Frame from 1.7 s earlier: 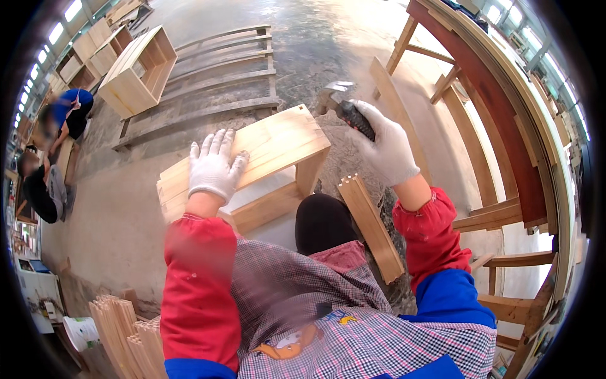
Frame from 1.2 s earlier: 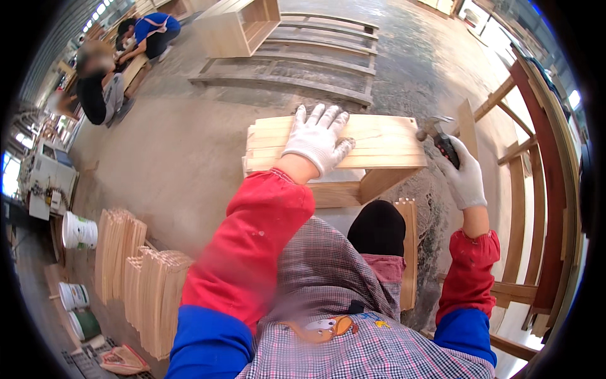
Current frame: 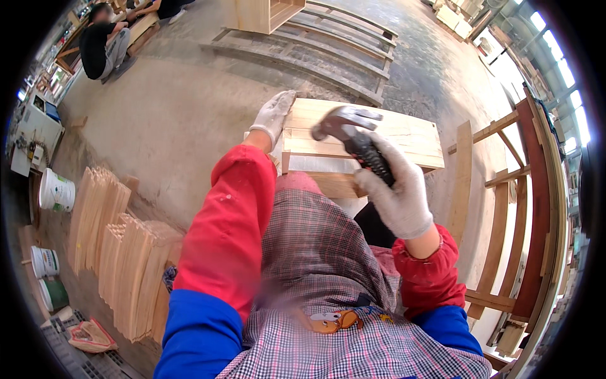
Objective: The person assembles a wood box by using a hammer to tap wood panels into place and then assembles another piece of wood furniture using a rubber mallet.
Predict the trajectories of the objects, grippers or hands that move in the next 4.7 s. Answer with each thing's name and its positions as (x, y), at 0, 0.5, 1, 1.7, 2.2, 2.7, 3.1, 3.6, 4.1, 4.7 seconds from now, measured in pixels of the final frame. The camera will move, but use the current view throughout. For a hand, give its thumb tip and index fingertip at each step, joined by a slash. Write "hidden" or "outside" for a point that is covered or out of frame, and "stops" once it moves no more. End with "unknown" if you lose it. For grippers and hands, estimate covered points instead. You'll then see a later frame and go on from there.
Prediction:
claw hammer with black handle: (358, 145) (320, 143) (308, 137) (310, 128) (319, 139) (315, 110) (314, 128) (314, 108) (348, 196) (324, 169)
left hand: (290, 92)/(294, 91) (299, 98)/(302, 92) (280, 96)/(288, 93) (288, 97)/(297, 94) (294, 97)/(301, 95) (279, 94)/(294, 94) (280, 91)/(297, 98) (271, 89)/(290, 95) (301, 126)/(288, 101) (291, 134)/(274, 98)
right hand: (363, 173)/(368, 139) (330, 163)/(327, 133) (325, 160)/(320, 126) (324, 147)/(322, 122) (330, 160)/(328, 135) (323, 135)/(323, 107) (324, 147)/(321, 124) (323, 130)/(322, 108) (357, 209)/(348, 195) (317, 148)/(315, 159)

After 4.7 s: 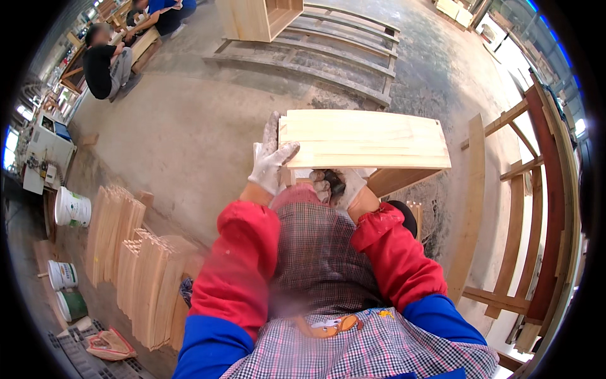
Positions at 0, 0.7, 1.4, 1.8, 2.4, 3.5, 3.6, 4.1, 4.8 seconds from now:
claw hammer with black handle: (331, 180) (332, 181) (323, 179) (320, 180) (329, 186) (339, 158) (312, 141) (310, 141) (431, 170)
light wooden box frame: (364, 152) (365, 152) (362, 153) (360, 154) (359, 153) (361, 143) (356, 140) (360, 146) (356, 140)
left hand: (295, 148)/(276, 112) (293, 143)/(277, 113) (287, 145)/(274, 119) (285, 151)/(272, 124) (284, 144)/(273, 116) (286, 98)/(280, 104) (275, 100)/(272, 103) (289, 99)/(284, 106) (289, 110)/(281, 98)
right hand: (323, 159)/(322, 170) (321, 161)/(319, 169) (316, 156)/(310, 163) (314, 168)/(309, 169) (317, 170)/(318, 176) (339, 187)/(345, 147) (318, 170)/(323, 133) (320, 161)/(318, 131) (426, 179)/(429, 165)

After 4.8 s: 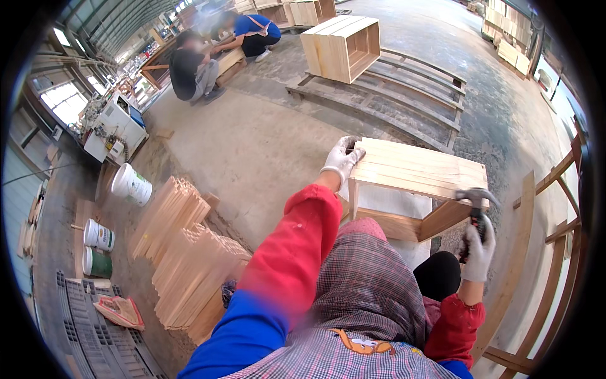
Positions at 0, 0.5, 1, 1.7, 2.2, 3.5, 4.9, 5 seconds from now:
claw hammer with black handle: (476, 219) (477, 235) (466, 229) (441, 210) (514, 244) (479, 234) (489, 237) (487, 236)
light wooden box frame: (417, 186) (415, 188) (397, 179) (345, 170) (387, 181) (408, 187) stops
left hand: (364, 150)/(358, 139) (360, 135)/(357, 140) (406, 222)/(409, 207) (407, 202)/(402, 200) (376, 158)/(385, 163) (338, 145)/(353, 149) (361, 155)/(357, 137) (356, 158)/(355, 139)
right hand: (470, 227)/(475, 215) (471, 238)/(477, 232) (458, 237)/(464, 223) (434, 220)/(441, 206) (511, 238)/(512, 238) (479, 234)/(479, 230) (485, 241)/(489, 234) (483, 239)/(486, 232)

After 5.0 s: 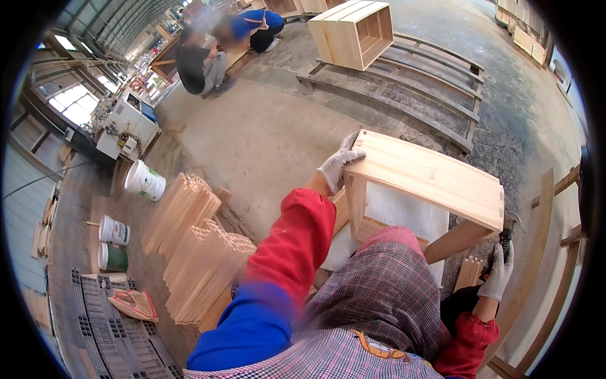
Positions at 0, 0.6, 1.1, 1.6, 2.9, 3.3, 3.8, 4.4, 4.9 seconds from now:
claw hammer with black handle: (504, 242) (502, 229) stops
light wooden box frame: (422, 190) (422, 210) stops
left hand: (365, 155)/(364, 133) (414, 171)/(407, 159) stops
right hand: (500, 245)/(503, 237) (493, 243)/(488, 230) (493, 245)/(491, 230) (495, 242)/(493, 231) (484, 245)/(483, 233) (478, 251)/(480, 235) (489, 244)/(484, 234) stops

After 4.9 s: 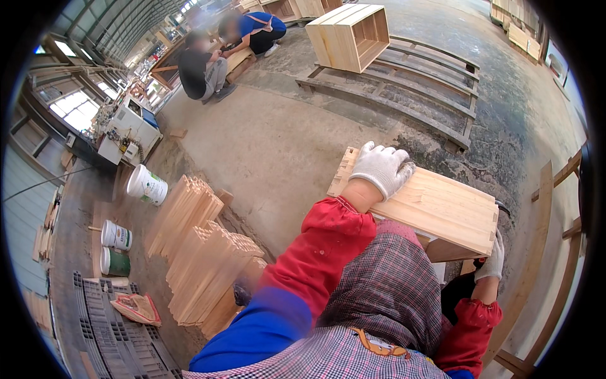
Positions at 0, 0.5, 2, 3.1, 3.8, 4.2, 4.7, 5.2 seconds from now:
light wooden box frame: (418, 205) (417, 204) (409, 198) (409, 194) (418, 197) stops
left hand: (410, 166)/(404, 159) (409, 165)/(401, 160) (497, 206)/(494, 190) (443, 148)/(426, 157) (451, 156)/(437, 166) stops
right hand: (487, 238)/(484, 228) (487, 236)/(486, 226) (492, 231)/(491, 221) (503, 226)/(500, 226) stops

